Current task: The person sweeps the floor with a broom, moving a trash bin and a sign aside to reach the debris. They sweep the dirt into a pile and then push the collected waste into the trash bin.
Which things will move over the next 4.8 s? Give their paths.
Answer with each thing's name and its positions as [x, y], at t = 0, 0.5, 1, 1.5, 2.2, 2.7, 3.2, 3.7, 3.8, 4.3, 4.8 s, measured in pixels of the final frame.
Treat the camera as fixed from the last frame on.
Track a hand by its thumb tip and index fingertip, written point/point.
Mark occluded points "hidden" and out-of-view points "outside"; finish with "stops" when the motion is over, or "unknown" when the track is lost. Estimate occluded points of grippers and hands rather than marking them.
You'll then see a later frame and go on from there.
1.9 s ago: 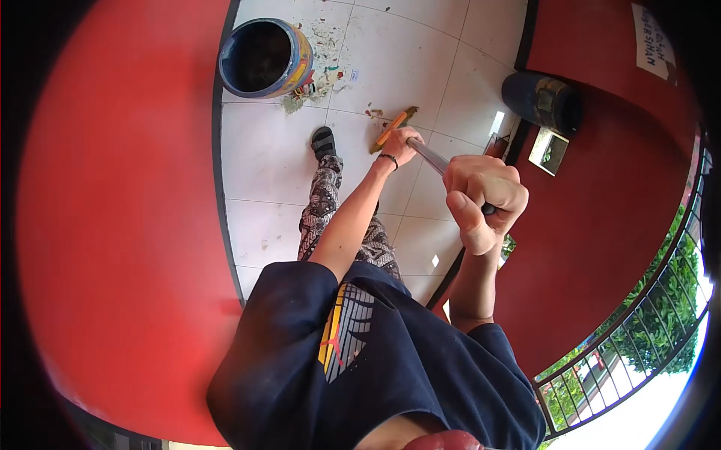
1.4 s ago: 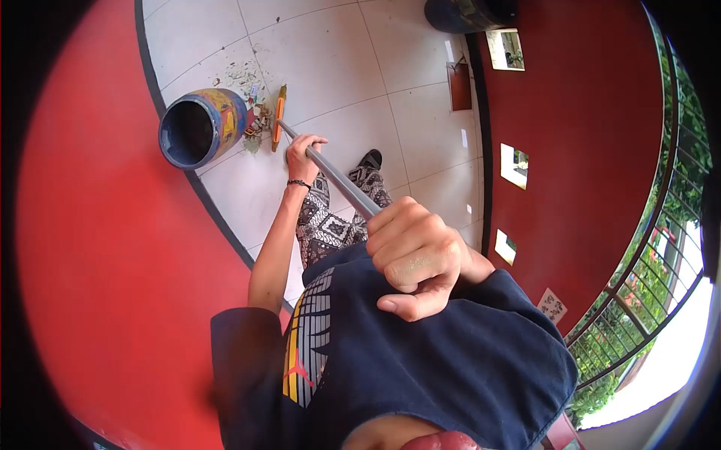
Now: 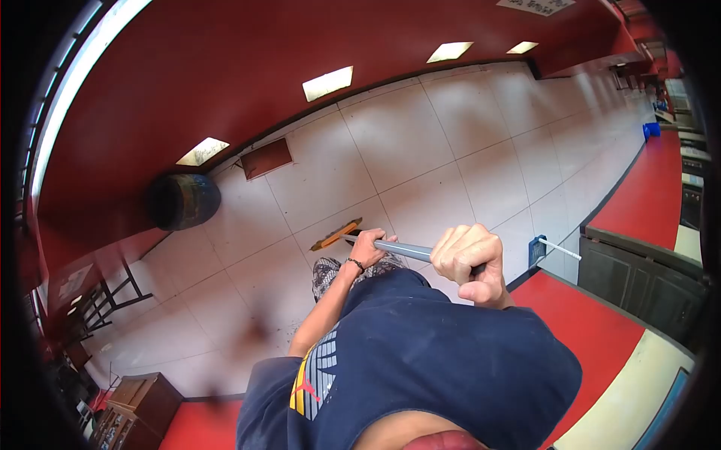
broom with orange head and gray handle: [386, 245] [394, 142] [403, 221] [445, 160] [418, 281] [528, 197] [489, 155] [556, 102] [565, 101] [581, 88] [560, 87]
left hand: [394, 237]/[378, 243] [398, 150]/[389, 150] [399, 248]/[389, 244] [435, 169]/[436, 163] [396, 302]/[395, 291] [509, 210]/[504, 201] [451, 168]/[448, 165] [529, 117]/[523, 113] [543, 114]/[538, 111] [568, 94]/[567, 91] [558, 103]/[559, 102]
right hand: [455, 291]/[473, 279] [440, 191]/[436, 207] [468, 236]/[447, 256] [470, 236]/[453, 238] [475, 313]/[451, 322] [559, 250]/[543, 259] [558, 166]/[556, 179] [604, 114]/[599, 115] [609, 116]/[604, 111] [602, 104]/[599, 104] [580, 116]/[577, 118]

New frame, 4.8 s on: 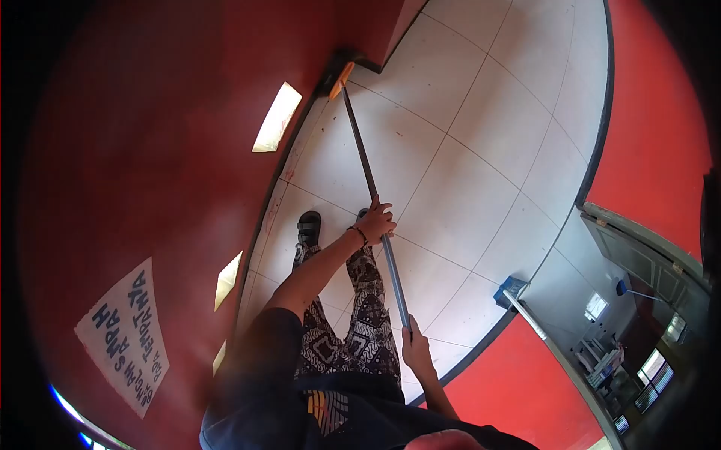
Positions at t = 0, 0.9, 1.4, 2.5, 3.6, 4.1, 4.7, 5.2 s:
broom with orange head and gray handle: [372, 191] [316, 178] [313, 276] [281, 294] [237, 422] [228, 392] [252, 426] [253, 445]
left hand: [387, 236]/[387, 231] [309, 219]/[307, 216] [318, 334]/[318, 333] [317, 240]/[309, 240] [262, 372]/[261, 371] [263, 353]/[260, 352] [263, 401]/[260, 401] [262, 408]/[264, 410]
right hand: [406, 328]/[410, 315] [280, 309]/[287, 307] [322, 425]/[329, 422] [270, 415]/[279, 418] outside [224, 447]/[230, 444] outside/[246, 449] outside

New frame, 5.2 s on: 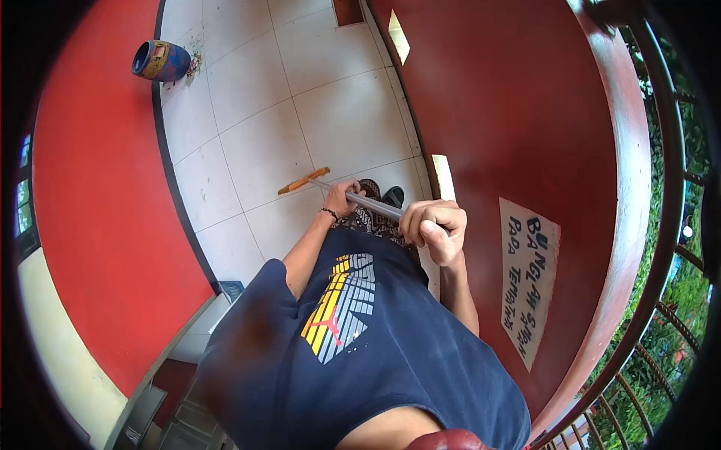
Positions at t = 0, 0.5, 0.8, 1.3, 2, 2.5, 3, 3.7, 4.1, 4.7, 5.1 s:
broom with orange head and gray handle: [356, 199] [275, 175] [220, 88] [204, 58] [214, 38] outside outside outside outside outside outside
left hand: [364, 195]/[357, 190] [297, 179]/[291, 174] [253, 85]/[249, 79] [249, 64]/[246, 63] [238, 62]/[238, 62] outside outside outside outside outside outside
right hand: [422, 222]/[428, 240] [247, 130]/[261, 139] [179, 55]/[192, 56] outside outside unknown

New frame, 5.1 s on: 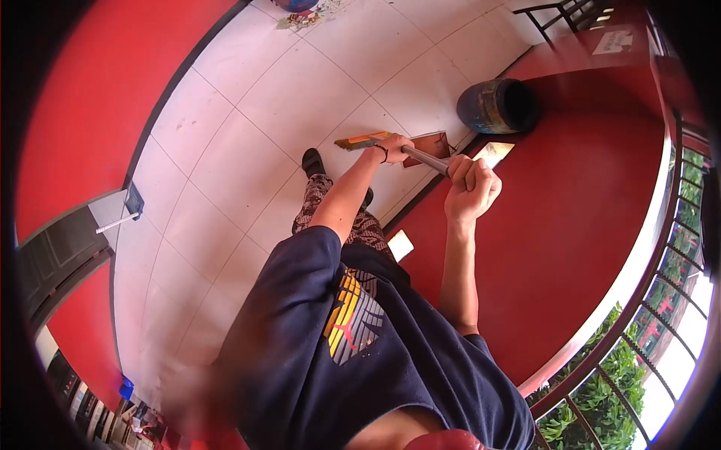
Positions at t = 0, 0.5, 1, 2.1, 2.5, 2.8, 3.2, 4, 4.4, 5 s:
broom with orange head and gray handle: [413, 153] [251, 144] [233, 144] [230, 112] [249, 29] outside outside outside [171, 15] outside
left hand: [405, 155]/[408, 156] [288, 147]/[282, 143] [259, 148]/[256, 151] [254, 124]/[248, 125] [277, 46]/[271, 41] outside [263, 7]/[253, 10] [239, 1]/outside [194, 34]/[196, 26] outside
right hand: [482, 161]/[476, 189] [274, 67]/[300, 98] [210, 77]/[222, 88] [212, 37]/[223, 45] outside outside outside outside outside unknown

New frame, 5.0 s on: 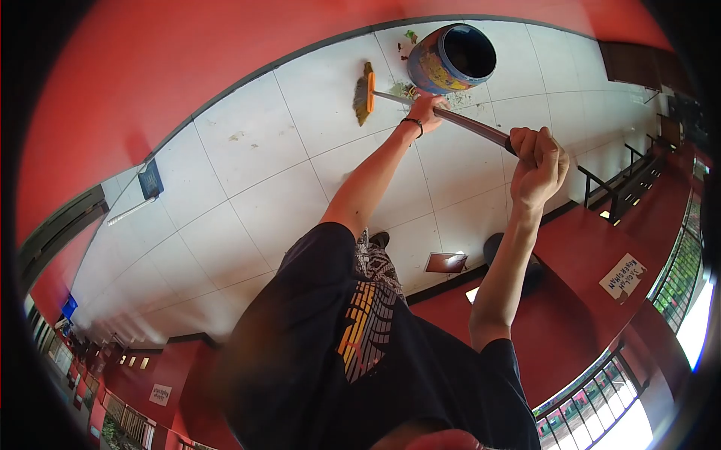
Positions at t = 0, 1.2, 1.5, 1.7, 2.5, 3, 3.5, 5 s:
broom with orange head and gray handle: [443, 112] [477, 173] [508, 260] [490, 304] [463, 292] [465, 330] [427, 262] [469, 274]
rectangular sign with white front and brown back: [446, 263] [446, 263] [446, 263] [446, 263] [446, 263] [446, 263] [446, 263] [484, 379]
left hand: [439, 113]/[446, 108] [461, 162]/[467, 160] [486, 251]/[490, 245] [468, 296]/[464, 290] [448, 249]/[453, 251] [446, 307]/[450, 307] [428, 266]/[422, 268] [463, 283]/[458, 281]
right hand: [545, 131]/[540, 165] [531, 228]/[537, 248] [579, 353]/[564, 347] [556, 338]/[541, 344] [470, 345]/[461, 352] [489, 352]/[482, 355] [434, 296]/[430, 297] [465, 400]/[469, 401]

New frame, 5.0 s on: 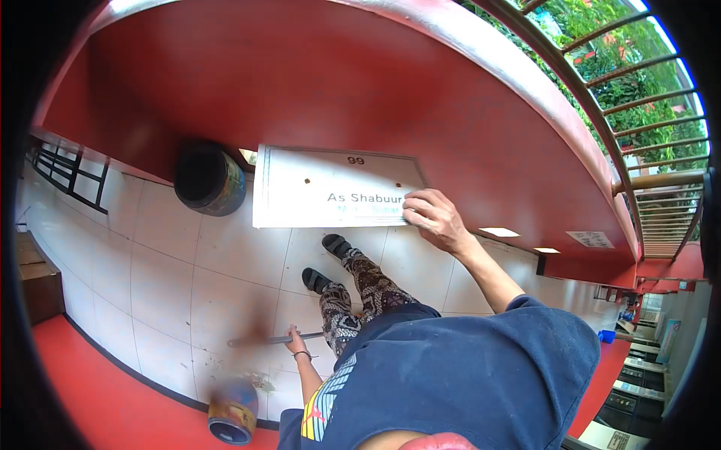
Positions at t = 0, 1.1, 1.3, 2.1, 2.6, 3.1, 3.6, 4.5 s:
broom with orange head and gray handle: [282, 340] [343, 293] [358, 262] [245, 283] [257, 323] [348, 281] [330, 328] [400, 303]
rectangular sign with white front and brown back: [341, 188] [540, 102] stops
left hand: [291, 324]/[295, 326] [375, 269]/[372, 275] [364, 246]/[360, 252] [264, 264]/[264, 264] [273, 302]/[271, 304] [357, 274]/[353, 272] [326, 317]/[324, 318] [384, 298]/[383, 296]
right hand: [416, 217]/[409, 215] [540, 388]/[519, 368] [457, 429]/[447, 420] [224, 357]/[234, 344] [264, 418]/[271, 400] [325, 352]/[335, 343] [350, 409]/[352, 396] [420, 376]/[427, 369]

